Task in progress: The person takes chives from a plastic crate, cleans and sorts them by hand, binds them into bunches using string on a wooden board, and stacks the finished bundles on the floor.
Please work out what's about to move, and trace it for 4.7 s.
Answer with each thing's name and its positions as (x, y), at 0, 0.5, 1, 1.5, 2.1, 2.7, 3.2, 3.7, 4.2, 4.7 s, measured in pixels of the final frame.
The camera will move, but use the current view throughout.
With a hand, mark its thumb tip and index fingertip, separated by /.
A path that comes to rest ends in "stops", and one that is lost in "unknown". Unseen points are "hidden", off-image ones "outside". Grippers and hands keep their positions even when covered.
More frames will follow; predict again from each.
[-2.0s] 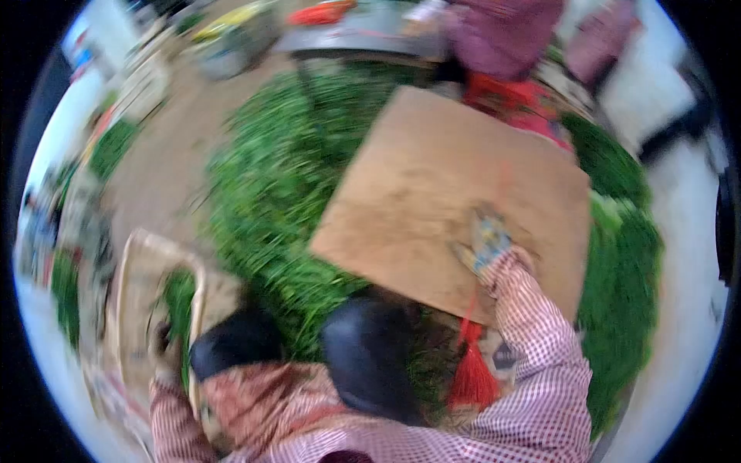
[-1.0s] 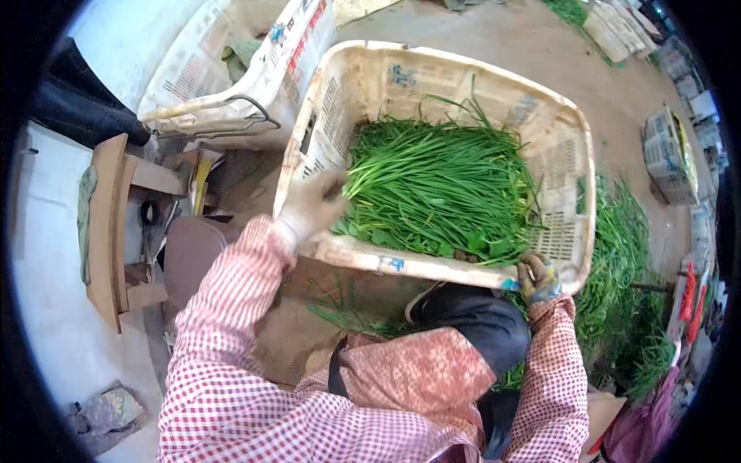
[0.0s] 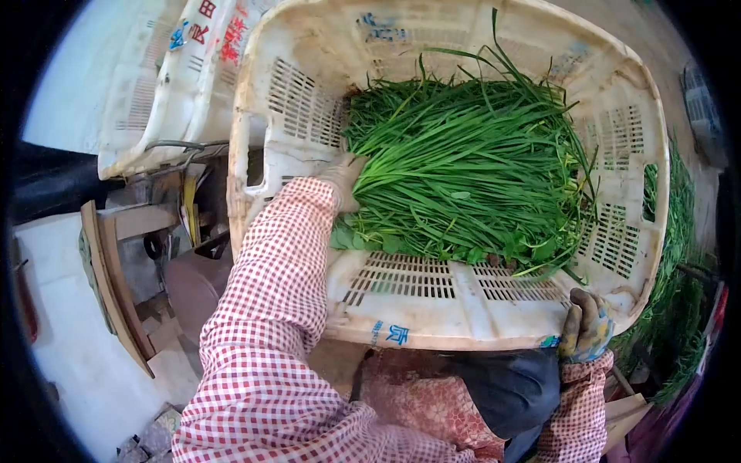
cream plastic crate with chives: (452, 174) (428, 165) (444, 171) (462, 179) stops
bunch of green chives: (446, 168) (446, 164) (446, 172) (453, 186) (455, 179) (471, 190) (490, 191) (481, 193) (538, 201) (632, 371)
left hand: (351, 203)/(363, 155) (371, 215)/(363, 159) (365, 229)/(356, 176) (357, 223)/(362, 193) (350, 218)/(363, 201) (449, 275)/(423, 219) (422, 222)/(415, 224) (458, 260)/(447, 247) (366, 227)/(393, 197) (416, 234)/(428, 182)
right hand: (575, 308)/(579, 292) (574, 306)/(577, 292) (574, 308)/(578, 294) (573, 308)/(578, 292) (536, 299)/(536, 285) (432, 220)/(430, 217) (494, 237)/(478, 237) (475, 242)/(466, 235) (567, 255)/(530, 243) outside/(591, 431)

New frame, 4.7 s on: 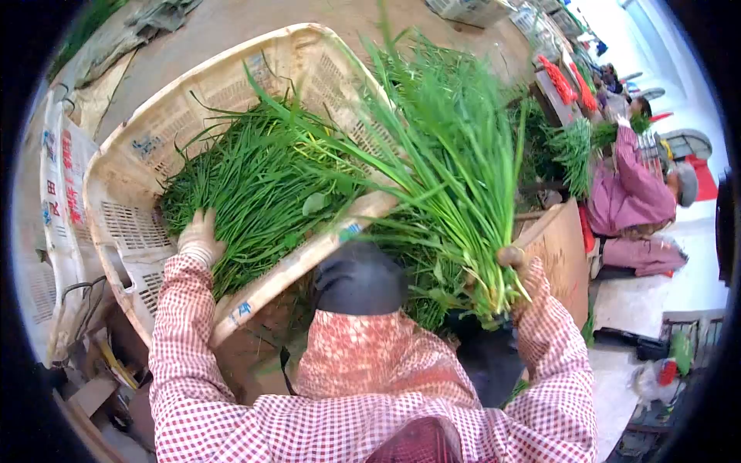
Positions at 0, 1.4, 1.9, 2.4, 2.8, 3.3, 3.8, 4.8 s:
bunch of green chives: (463, 185) (648, 260) (627, 251) (533, 321) (494, 261) (489, 313) (427, 336) (447, 336)
left hand: (224, 246)/(211, 211) (608, 299)/(622, 253) (619, 272)/(619, 252) (567, 274)/(558, 258) (486, 288)/(486, 271) (465, 393)/(471, 344) (422, 401)/(416, 360) (428, 368)/(437, 349)
right hand: (506, 255)/(466, 245) (661, 299)/(665, 227) (632, 283)/(640, 257) (567, 283)/(585, 273) (542, 273)/(539, 262) (505, 321)/(517, 273) (539, 259)/(533, 252) (465, 322)/(459, 301)

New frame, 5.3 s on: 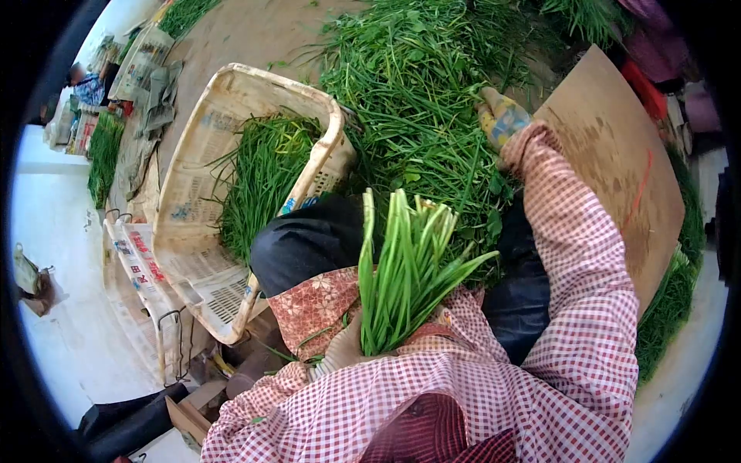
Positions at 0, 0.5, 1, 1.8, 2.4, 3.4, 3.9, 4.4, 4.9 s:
bunch of green chives: (399, 284) (402, 280) (398, 283) (391, 288) (373, 286) (389, 284) stops
right hand: (469, 120)/(468, 116) (410, 201)/(414, 200) (397, 231)/(393, 209) (432, 218)/(430, 207) (409, 285)/(438, 233) (500, 193)/(489, 193) (433, 208)/(434, 190) (478, 129)/(480, 112) (408, 233)/(407, 222)

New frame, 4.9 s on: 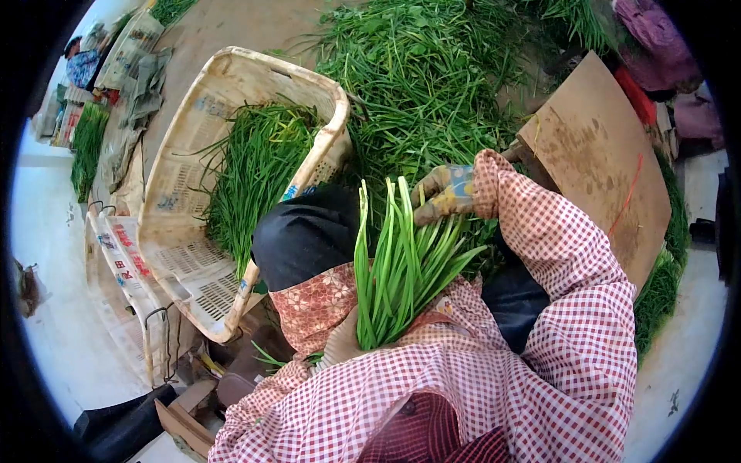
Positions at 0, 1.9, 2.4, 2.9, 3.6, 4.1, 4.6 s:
bunch of green chives: (396, 278) hidden hidden (340, 275) (421, 282) (418, 286) (420, 276)
right hand: (420, 223)/(414, 213) (425, 193)/(415, 155) (466, 148)/(473, 133) (520, 210)/(432, 179) (502, 171)/(458, 164) (442, 272)/(444, 211) (465, 133)/(462, 137)

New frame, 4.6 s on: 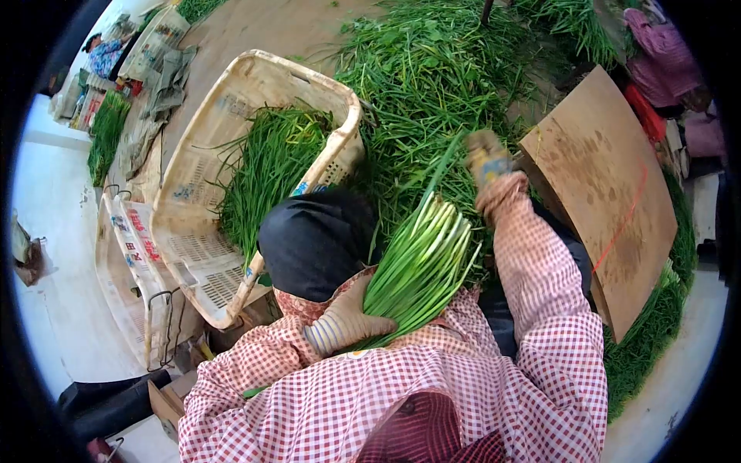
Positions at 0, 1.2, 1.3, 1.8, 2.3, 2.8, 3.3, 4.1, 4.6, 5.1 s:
bunch of green chives: (417, 272) (375, 260) (383, 260) (413, 278) (484, 334) (415, 270) (313, 251) (673, 138) (531, 161) (432, 158)
left hand: (394, 328)/(384, 276) (369, 325)/(358, 279) (374, 327)/(357, 277) (387, 336)/(376, 272) (412, 372)/(428, 271) (394, 278)/(509, 287) (320, 249)/(365, 208) (650, 215)/(668, 168) (526, 113)/(549, 114) (389, 135)/(427, 85)
right hand: (467, 139)/(465, 143) (456, 252)/(438, 193) (463, 253)/(428, 188) (412, 243)/(430, 160) (663, 249)/(654, 193) (429, 164)/(412, 127) (343, 427)/(287, 413) (639, 175)/(666, 145) (539, 86)/(527, 97) (553, 166)/(511, 151)

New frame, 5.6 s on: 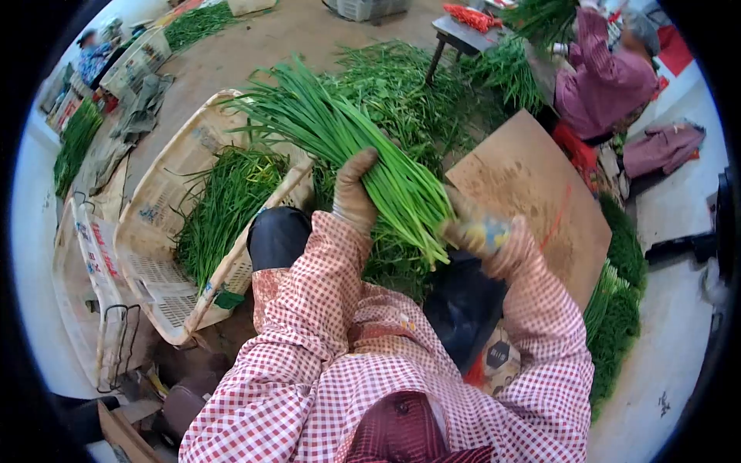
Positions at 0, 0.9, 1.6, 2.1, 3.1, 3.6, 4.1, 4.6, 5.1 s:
bunch of green chives: (359, 156) (391, 151) (492, 193) (536, 190) (533, 193) (540, 201) (539, 204) (542, 201) (532, 206)
left hand: (369, 154)/(384, 134) (461, 228)/(468, 207) (466, 161)/(488, 160) (500, 117)/(497, 116) (543, 234)/(547, 226) (541, 228)/(539, 219) (542, 239)/(544, 232) (549, 238)/(551, 234) (505, 180)/(504, 177)
right hand: (433, 232)/(422, 184) (436, 131)/(419, 94) (549, 233)/(533, 238) (556, 257)/(567, 231) (552, 257)/(570, 235) (558, 252)/(572, 235) (553, 261)/(567, 236) (548, 271)/(568, 233) (550, 269)/(569, 234)

